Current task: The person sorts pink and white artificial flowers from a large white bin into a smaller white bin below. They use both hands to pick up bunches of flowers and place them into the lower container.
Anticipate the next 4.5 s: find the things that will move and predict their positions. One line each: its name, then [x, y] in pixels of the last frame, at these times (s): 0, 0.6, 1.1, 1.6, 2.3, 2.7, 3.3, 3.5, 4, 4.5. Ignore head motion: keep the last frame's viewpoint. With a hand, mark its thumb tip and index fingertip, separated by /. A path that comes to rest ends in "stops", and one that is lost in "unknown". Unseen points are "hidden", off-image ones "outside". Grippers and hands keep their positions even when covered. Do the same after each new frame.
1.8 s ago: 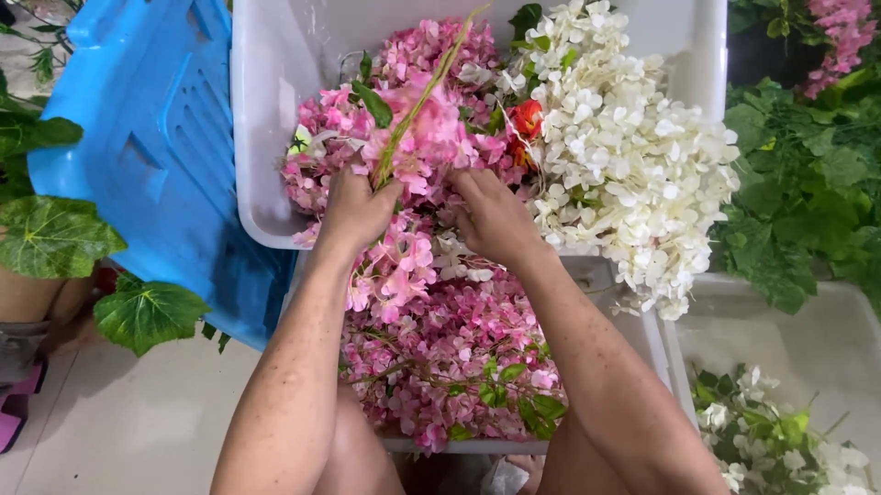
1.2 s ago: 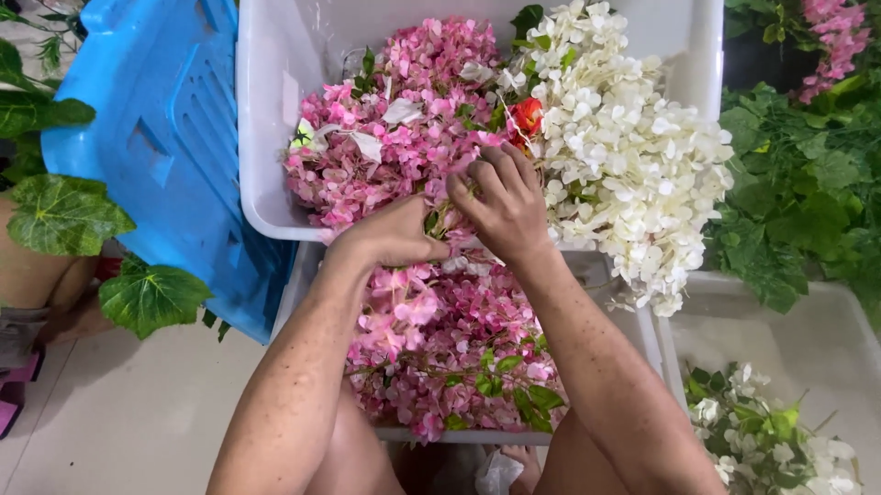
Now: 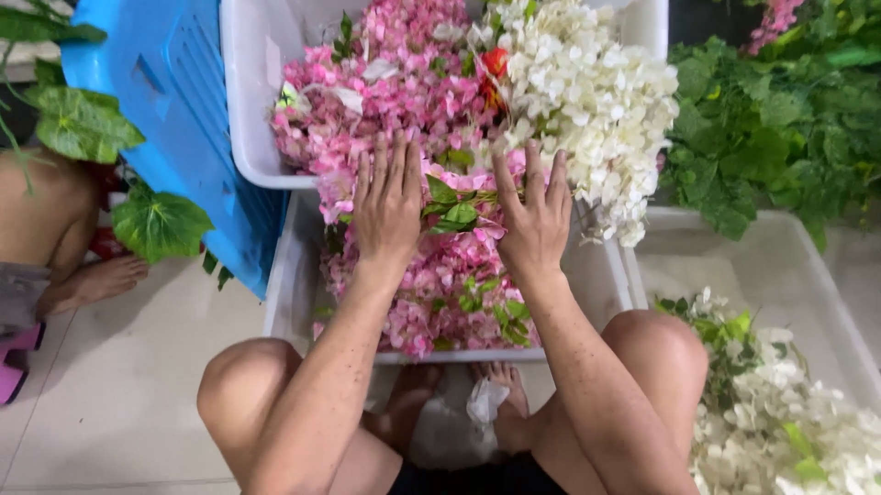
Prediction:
pink flower bunch with green leaves: [452, 206] [462, 266] [456, 277] [455, 274] stops
left hand: [411, 174]/[415, 145] [432, 275]/[434, 228] [430, 294]/[438, 240] [428, 281]/[437, 236] [437, 279]/[435, 232] [438, 280]/[435, 236] [440, 261]/[437, 228] [435, 270]/[440, 229] [439, 283]/[443, 237] [442, 268]/[447, 228]
right hand: [516, 194]/[497, 152] [504, 268]/[495, 234] [479, 306]/[479, 248] [474, 297]/[473, 246] [480, 288]/[469, 242] [480, 286]/[469, 240] [477, 282]/[470, 240] [477, 282]/[472, 240] [463, 298]/[480, 238] [464, 281]/[481, 224]

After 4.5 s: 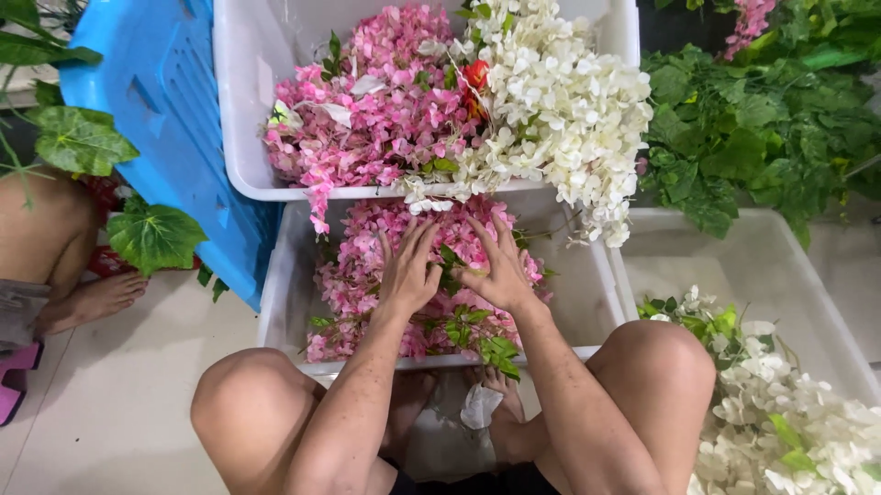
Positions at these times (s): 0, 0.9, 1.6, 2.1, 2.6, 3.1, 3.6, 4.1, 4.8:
long-stemmed pink flower bunch: hidden hidden hidden [352, 83] [352, 83] [359, 83] [368, 62] [379, 60] [380, 39]
left hand: [432, 263]/[436, 224] [439, 137]/[437, 72] [390, 110]/[385, 81] [380, 137]/[358, 127] [350, 156]/[317, 155] [361, 117]/[359, 131] [402, 95]/[408, 100] [381, 100]/[371, 85] [383, 105]/[366, 51]
right hand: [453, 273]/[468, 218] [458, 149]/[471, 74] [425, 98]/[429, 66] [428, 140]/[431, 123] [423, 133]/[428, 115] [402, 138]/[403, 110] [429, 131]/[417, 110] [441, 108]/[421, 86] [424, 86]/[412, 79]

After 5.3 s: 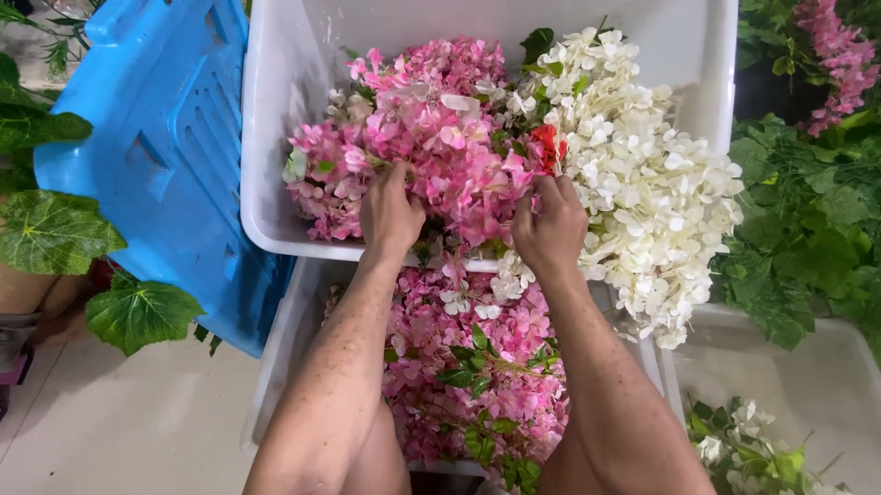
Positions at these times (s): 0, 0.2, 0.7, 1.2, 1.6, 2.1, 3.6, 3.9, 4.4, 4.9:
long-stemmed pink flower bunch: [427, 158] [424, 153] [423, 142] [419, 153] [421, 154] [428, 155] [427, 171] [427, 176] [428, 170] [436, 171]
left hand: [413, 197]/[414, 176] [417, 183]/[420, 160] [426, 185]/[442, 149] [441, 177]/[441, 159] [442, 178]/[439, 165] [449, 175]/[438, 165] [468, 202]/[470, 178] [472, 218]/[481, 187] [456, 191]/[453, 157] [446, 199]/[428, 138]
right hand: [529, 195]/[529, 187] [524, 198]/[529, 181] [475, 218]/[466, 193] [470, 223]/[494, 180] [488, 197]/[492, 178] [495, 199]/[524, 157] [512, 191]/[537, 152] [498, 198]/[497, 182] [502, 202]/[508, 192] [534, 197]/[543, 202]

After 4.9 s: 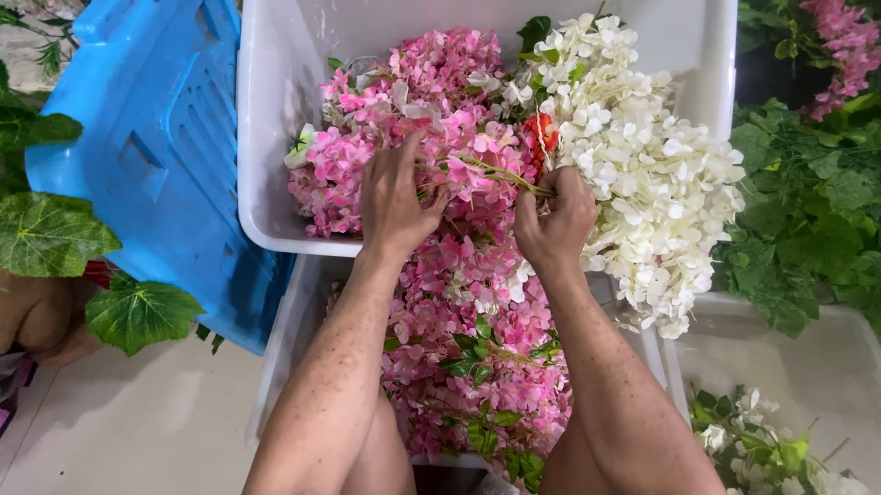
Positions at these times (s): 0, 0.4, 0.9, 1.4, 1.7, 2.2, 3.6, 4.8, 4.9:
long-stemmed pink flower bunch: [429, 165] [422, 153] [423, 138] [423, 131] [417, 121] [418, 128] [369, 223] [357, 176] [350, 170]
left hand: [441, 194]/[420, 132] [433, 152]/[363, 110] [402, 151]/[342, 118] [365, 166]/[351, 141] [360, 176]/[340, 153] [371, 177]/[357, 162] [320, 260]/[309, 262] [336, 213]/[336, 186] [334, 206]/[324, 174]
right hand: [530, 190]/[540, 195] [539, 179]/[544, 195] [554, 171]/[558, 194] [536, 173]/[542, 168] [497, 180]/[528, 147] [467, 242]/[437, 236] [447, 239]/[433, 222] [437, 274]/[416, 240] [439, 273]/[422, 238]

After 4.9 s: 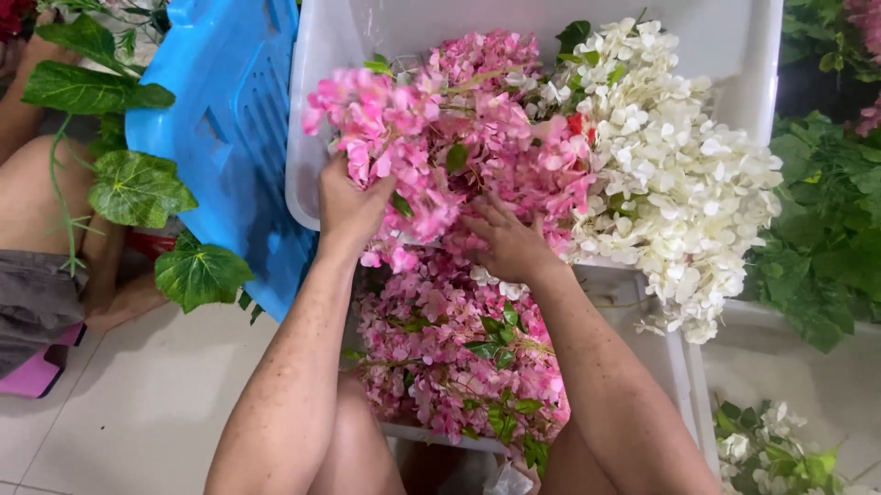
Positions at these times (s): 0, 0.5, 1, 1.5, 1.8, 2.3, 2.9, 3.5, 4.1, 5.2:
long-stemmed pink flower bunch: [406, 148] [335, 139] [452, 155] [491, 193] [471, 225] [516, 176] [508, 185] [494, 195] [511, 251] [481, 343]
left hand: [388, 181]/[382, 151] [353, 142]/[343, 121] [447, 185]/[455, 166] [471, 240]/[473, 183] [428, 161]/[460, 144] [449, 169]/[464, 166] [461, 189]/[456, 165] [492, 244]/[498, 193] [487, 307]/[484, 314] [456, 384]/[443, 326]
right hand: [476, 256]/[461, 222] [487, 245]/[483, 215] [500, 229]/[493, 174] [508, 185]/[487, 151] [525, 182]/[523, 165] [581, 163]/[573, 169] [582, 154]/[609, 142] [549, 186]/[533, 162] [575, 265]/[556, 233] [537, 369]/[519, 347]

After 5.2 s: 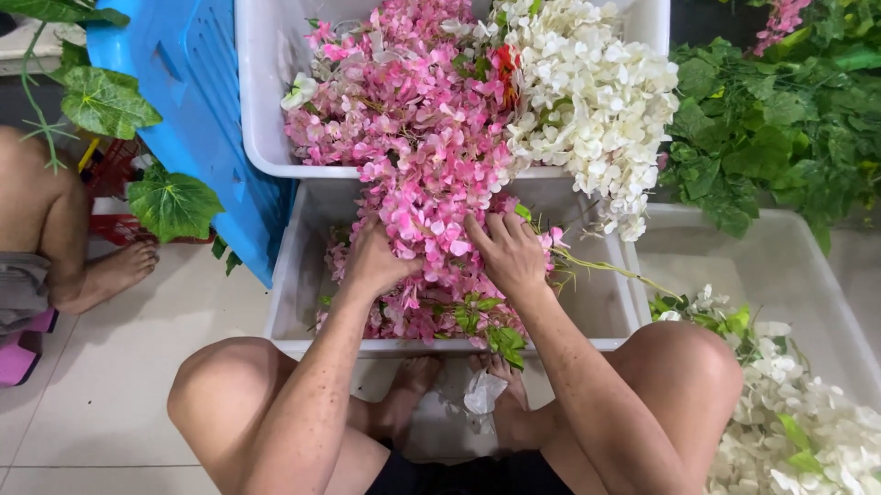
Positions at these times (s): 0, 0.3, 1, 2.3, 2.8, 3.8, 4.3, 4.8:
long-stemmed pink flower bunch: [438, 223] [439, 239] [445, 257] [443, 265] [445, 275] stops
left hand: [420, 264]/[404, 222] [425, 279]/[425, 202] [438, 291]/[433, 248] [438, 284]/[435, 242] [437, 288]/[431, 240] [417, 221]/[419, 197] [402, 190]/[410, 169] [394, 161]/[410, 147]
right hand: [484, 229]/[468, 215] [477, 248]/[461, 234] [487, 274]/[457, 237] [466, 282]/[457, 240] [476, 294]/[460, 242] [458, 221]/[452, 153] [447, 183]/[437, 128] [453, 165]/[435, 113]

